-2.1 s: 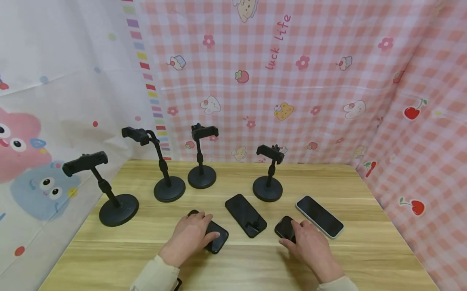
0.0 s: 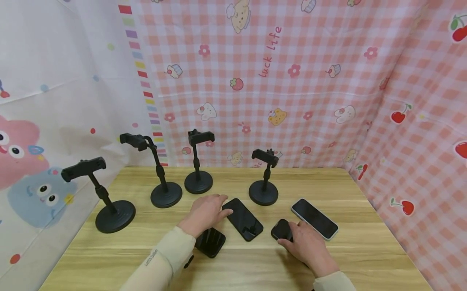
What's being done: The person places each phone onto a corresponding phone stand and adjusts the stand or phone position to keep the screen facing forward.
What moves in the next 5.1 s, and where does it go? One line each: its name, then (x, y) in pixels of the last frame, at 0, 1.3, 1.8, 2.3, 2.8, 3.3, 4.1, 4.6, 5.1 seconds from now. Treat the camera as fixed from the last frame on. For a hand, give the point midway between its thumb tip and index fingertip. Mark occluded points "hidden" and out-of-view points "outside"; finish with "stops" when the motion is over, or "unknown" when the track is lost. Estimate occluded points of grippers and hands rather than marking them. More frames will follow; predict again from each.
black phone stand with round base: (197, 163) (197, 163) (197, 163) (197, 163) (198, 164) (207, 168) (218, 178) (220, 182) (221, 184)
left hand: (229, 201) (206, 178) (198, 168) (197, 154) (198, 146) (208, 152) (220, 164) (221, 170) (222, 169)

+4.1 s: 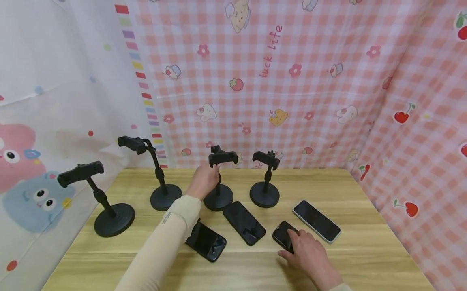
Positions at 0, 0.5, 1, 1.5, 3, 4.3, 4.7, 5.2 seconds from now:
right hand: (281, 238) (283, 239) (277, 237) (275, 236) (274, 235) (271, 235) (270, 236) (267, 238)

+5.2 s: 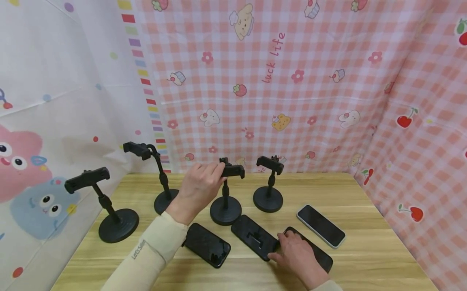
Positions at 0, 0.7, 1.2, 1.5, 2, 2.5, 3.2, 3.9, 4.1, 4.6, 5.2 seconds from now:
black smartphone: (255, 237) (255, 237) (255, 237) (252, 236) (251, 237) (249, 240) (251, 242) (255, 228) (257, 225) (262, 213) (265, 201)
left hand: (224, 170) (223, 170) (224, 170) (224, 170) (224, 170) (224, 169) (224, 169) (226, 169) (226, 168) (222, 169) (216, 174)
right hand: (271, 243) (264, 239) (259, 241) (258, 243) (258, 244) (258, 247) (260, 252) (261, 236) (262, 232) (263, 221) (262, 211)

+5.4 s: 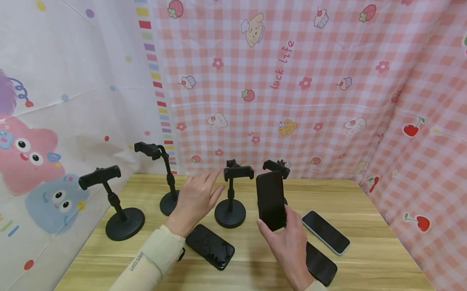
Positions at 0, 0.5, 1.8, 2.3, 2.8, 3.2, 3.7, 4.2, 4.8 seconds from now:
black phone stand with round base: (231, 194) (231, 194) (231, 194) (230, 209) stops
black smartphone: (271, 201) (263, 193) (241, 179) (239, 178) (238, 175) (240, 172) stops
right hand: (267, 210) (259, 202) (240, 190) (238, 189) (237, 185) (238, 183) stops

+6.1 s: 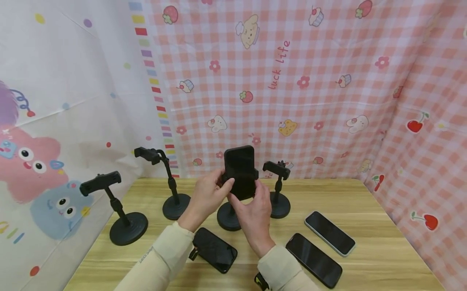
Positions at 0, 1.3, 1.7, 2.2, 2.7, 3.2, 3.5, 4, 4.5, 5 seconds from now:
black smartphone: (240, 173) (233, 173) (233, 171) (232, 171) (232, 173) (232, 173) (232, 174) (231, 175) (232, 174) (232, 171)
left hand: (231, 177) (226, 170) (225, 169) (225, 169) (225, 171) (224, 172) (224, 172) (224, 172) (224, 173) (224, 168)
right hand: (240, 184) (239, 168) (240, 170) (241, 171) (240, 171) (240, 172) (239, 172) (239, 174) (240, 174) (239, 170)

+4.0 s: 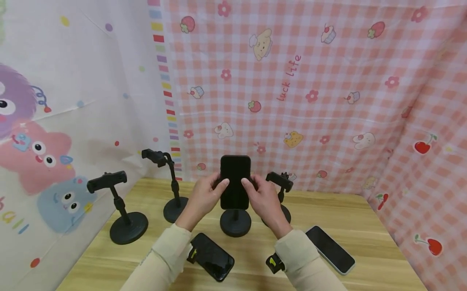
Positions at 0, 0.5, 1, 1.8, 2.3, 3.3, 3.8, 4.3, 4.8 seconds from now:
left hand: (229, 179) (228, 180) (229, 175) (230, 179) (231, 179) (233, 183) (229, 191) (223, 204) (219, 211)
right hand: (244, 182) (244, 181) (243, 177) (244, 180) (244, 179) (245, 181) (252, 183) (258, 188) (262, 189)

